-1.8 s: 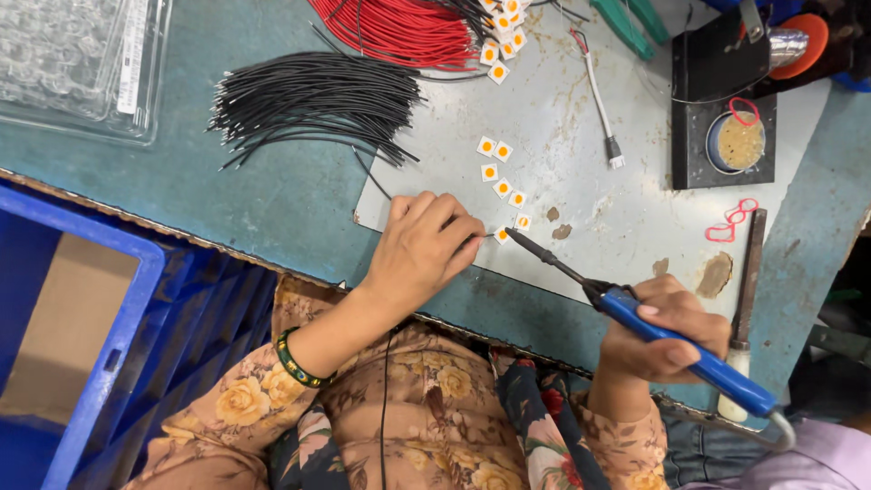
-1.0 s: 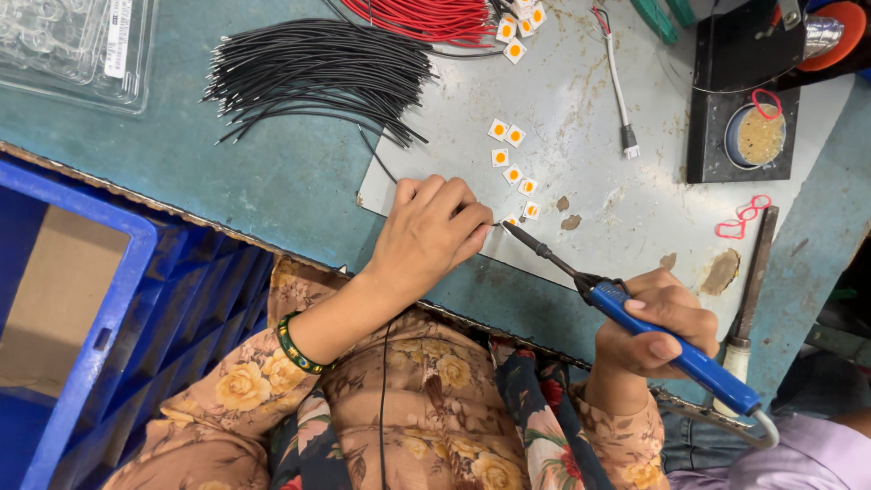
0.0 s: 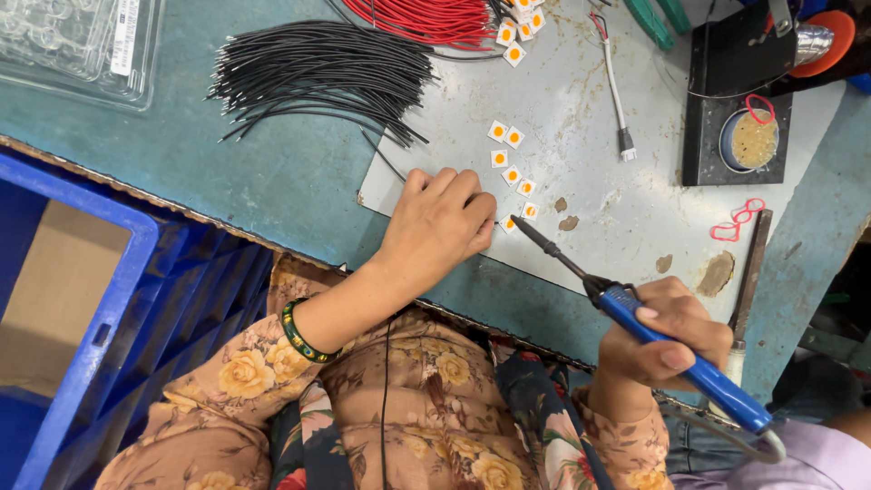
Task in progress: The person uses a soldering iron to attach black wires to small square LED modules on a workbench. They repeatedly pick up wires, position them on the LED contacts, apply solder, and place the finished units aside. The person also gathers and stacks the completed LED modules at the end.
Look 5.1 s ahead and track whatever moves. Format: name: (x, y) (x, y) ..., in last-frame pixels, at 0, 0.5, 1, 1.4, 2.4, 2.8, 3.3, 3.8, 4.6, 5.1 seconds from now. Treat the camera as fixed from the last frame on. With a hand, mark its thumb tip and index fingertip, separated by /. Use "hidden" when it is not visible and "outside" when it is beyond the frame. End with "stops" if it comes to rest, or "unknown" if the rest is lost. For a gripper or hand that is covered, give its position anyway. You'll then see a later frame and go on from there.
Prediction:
blue soldering iron: (637, 317) (616, 313) (592, 318) (644, 312) (679, 240) (683, 239) (672, 236) (675, 230) (674, 237) (682, 235)
square white LED module: (509, 225) (509, 225) (509, 225) (508, 221) (526, 61) (537, 52) stops
short black wire: (425, 197) (424, 199) (423, 199) (425, 195) (434, 38) (458, 38) stops
short black wire: hidden hidden hidden hidden hidden hidden hidden hidden (340, 91) (352, 74)
left hand: (487, 219)/(482, 213) (486, 220)/(481, 214) (484, 217)/(481, 212) (487, 217)/(481, 211) (517, 50)/(518, 43) (492, 51)/(497, 25) (405, 104)/(403, 95) (480, 197)/(487, 175) (393, 116)/(396, 98) (416, 90)/(409, 79)
right hand: (683, 352)/(667, 314) (649, 336)/(643, 309) (600, 327)/(605, 312) (683, 340)/(673, 307) (713, 299)/(698, 263) (716, 300)/(708, 261) (708, 291)/(697, 253) (710, 290)/(699, 250) (715, 291)/(699, 258) (746, 286)/(710, 253)

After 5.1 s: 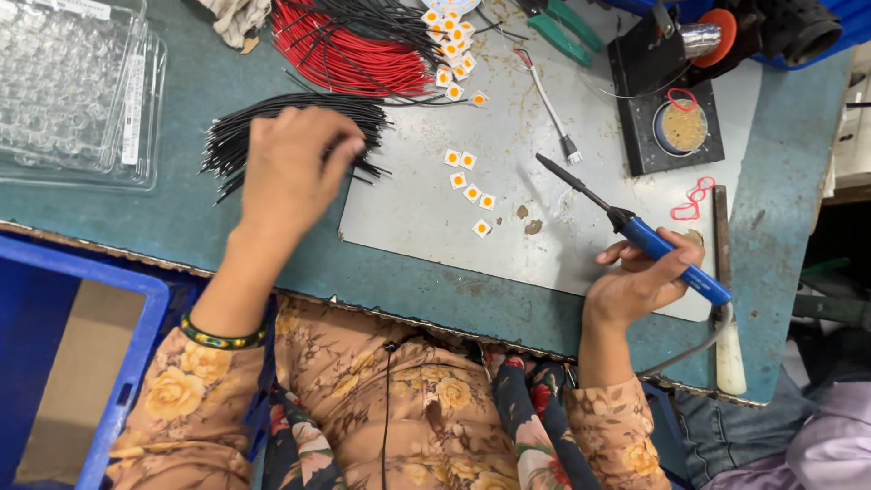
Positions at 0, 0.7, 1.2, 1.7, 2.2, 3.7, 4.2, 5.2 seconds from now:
blue soldering iron: (631, 226) (709, 277) (740, 286) (691, 245) (690, 251) (678, 250) (691, 255) (608, 285)
short black wire: (310, 139) (512, 50) (533, 155) (383, 155) (517, 165) (505, 179) (453, 166) (392, 230)
thin silver solder wire: (616, 95) (616, 95) (624, 123) (610, 110) (604, 114) (583, 119) stops
left hand: (363, 142)/(355, 136) (550, 55)/(554, 50) (569, 186)/(569, 176) (429, 156)/(438, 155) (564, 193)/(561, 188) (536, 211)/(538, 211) (493, 190)/(500, 179) (449, 239)/(449, 231)
right hand: (695, 259)/(664, 238) (781, 327)/(737, 294) (814, 343)/(763, 305) (764, 270)/(718, 253) (760, 278)/(717, 262) (749, 267)/(705, 258) (770, 280)/(720, 266) (656, 304)/(641, 279)

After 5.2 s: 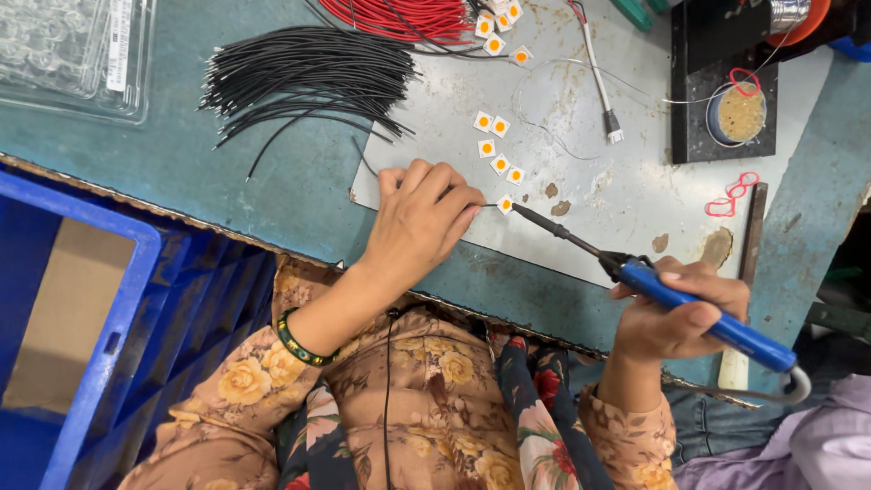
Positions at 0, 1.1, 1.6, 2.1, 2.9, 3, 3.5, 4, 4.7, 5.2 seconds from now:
blue soldering iron: (651, 283) (626, 287) (610, 295) (601, 296) (627, 293) (629, 293) (677, 259) (687, 242) (688, 238) (683, 233)
square white LED module: (506, 204) (506, 204) (506, 204) (506, 204) (506, 204) (506, 204) (514, 224) (504, 53) (512, 41) (512, 41)
square white LED module: (499, 165) (499, 165) (499, 165) (499, 165) (499, 165) (499, 165) (499, 165) (499, 165) (499, 165) (503, 185)
short black wire: (415, 195) (422, 198) (423, 201) (421, 202) (421, 202) (422, 202) (419, 210) (405, 43) hidden hidden
left hand: (477, 211)/(479, 202) (481, 215)/(483, 208) (480, 218)/(483, 207) (477, 219)/(482, 207) (480, 218)/(481, 208) (479, 217)/(481, 208) (483, 230)/(487, 219) (465, 56)/(467, 47) (506, 163)/(522, 147) (498, 192)/(508, 177)
right hand: (710, 314)/(685, 279) (659, 311)/(652, 276) (627, 322)/(629, 284) (614, 312)/(620, 284) (651, 315)/(655, 281) (658, 314)/(658, 283) (726, 306)/(714, 270) (734, 287)/(714, 255) (739, 282)/(715, 254) (727, 283)/(710, 251)

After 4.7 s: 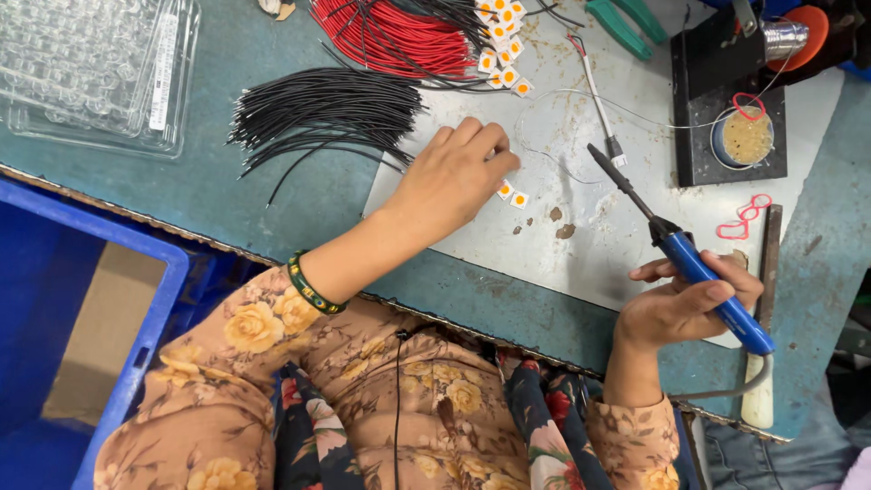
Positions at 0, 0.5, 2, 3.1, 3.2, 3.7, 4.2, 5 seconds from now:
blue soldering iron: (678, 248) (673, 243) (701, 245) (725, 268) (725, 271) (705, 282) (670, 302) (628, 328)
square white LED module: (505, 189) (501, 204) (485, 208) stops
short black wire: hidden hidden hidden (309, 153) (315, 154) (329, 160) (407, 183) (418, 249)
left hand: (497, 183)/(510, 167) (489, 209)/(498, 195) (353, 168)/(349, 155) (367, 165)/(365, 148) (371, 164)/(369, 150) (385, 173)/(381, 163) (457, 206)/(450, 197) (479, 253)/(473, 250)
right hand: (727, 289)/(709, 263) (716, 290)/(704, 261) (773, 278)/(731, 255) (794, 313)/(747, 280) (793, 316)/(748, 282) (800, 328)/(747, 301) (753, 338)/(715, 305) (669, 358)/(666, 328)

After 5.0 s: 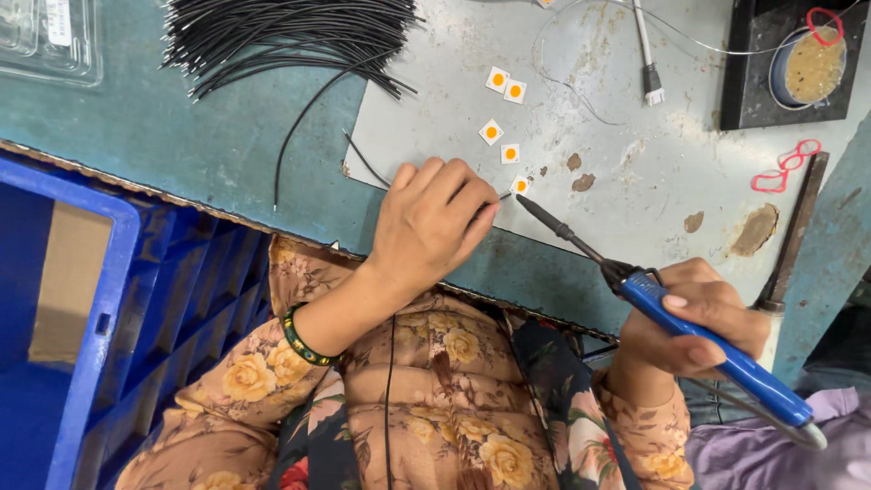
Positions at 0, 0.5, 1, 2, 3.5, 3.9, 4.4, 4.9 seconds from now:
blue soldering iron: (660, 304) (656, 296) (652, 295) (639, 301) (697, 260) (727, 205) (739, 206) (725, 201)
square white LED module: (521, 185) (521, 185) (521, 185) (521, 185) (517, 196) (526, 207) hidden hidden
short black wire: (421, 199) (422, 198) (421, 200) (421, 203) (423, 200) (427, 209) outside hidden
left hand: (492, 207)/(487, 204) (493, 206)/(485, 204) (494, 206)/(487, 204) (492, 206)/(483, 205) (492, 202)/(483, 202) (496, 212)/(489, 206) outside (390, 45)/(368, 27)
right hand: (712, 345)/(700, 303) (702, 332)/(696, 291) (695, 328)/(689, 290) (653, 325)/(659, 286) (763, 318)/(755, 271) (752, 277)/(756, 234) (766, 286)/(764, 236) (759, 275)/(749, 231)

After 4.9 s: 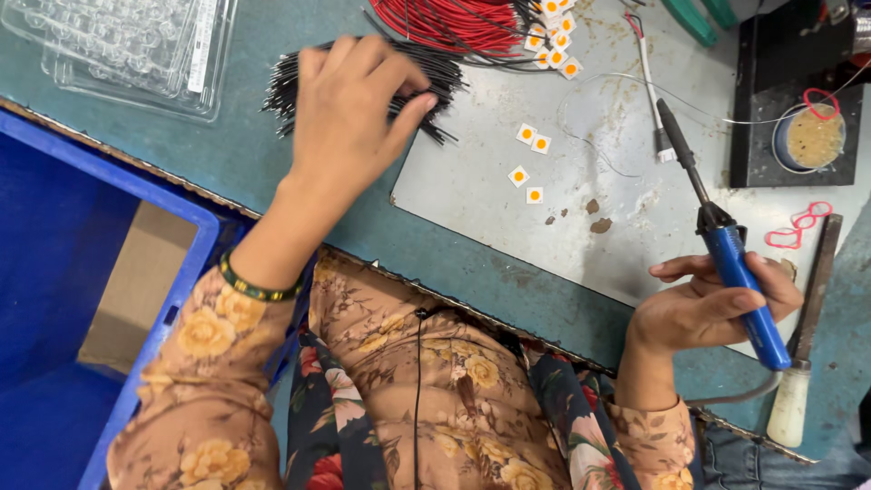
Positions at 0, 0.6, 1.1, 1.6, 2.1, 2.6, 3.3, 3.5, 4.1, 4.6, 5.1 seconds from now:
blue soldering iron: (720, 235) (700, 232) (700, 231) (705, 230) (706, 231) (705, 228) (687, 238) (669, 271) (645, 277) stops
short black wire: (365, 98) (350, 100) (450, 168) (459, 167) (449, 164) (458, 173) (432, 181) (422, 189) (425, 195) stops
left hand: (433, 103)/(418, 90) (409, 104)/(401, 99) (508, 184)/(513, 175) (515, 185)/(520, 180) (507, 183)/(513, 177) (511, 193)/(520, 188) (496, 192)/(497, 183) (491, 199)/(489, 191) (497, 201)/(491, 194) stops
right hand: (753, 299)/(748, 264) (739, 294)/(733, 256) (738, 295)/(738, 257) (746, 292)/(739, 256) (749, 293)/(739, 258) (745, 288)/(735, 254) (737, 290)/(733, 256) (734, 309)/(710, 272) (686, 313)/(683, 270) (666, 304)/(667, 267) (671, 306)/(671, 268)

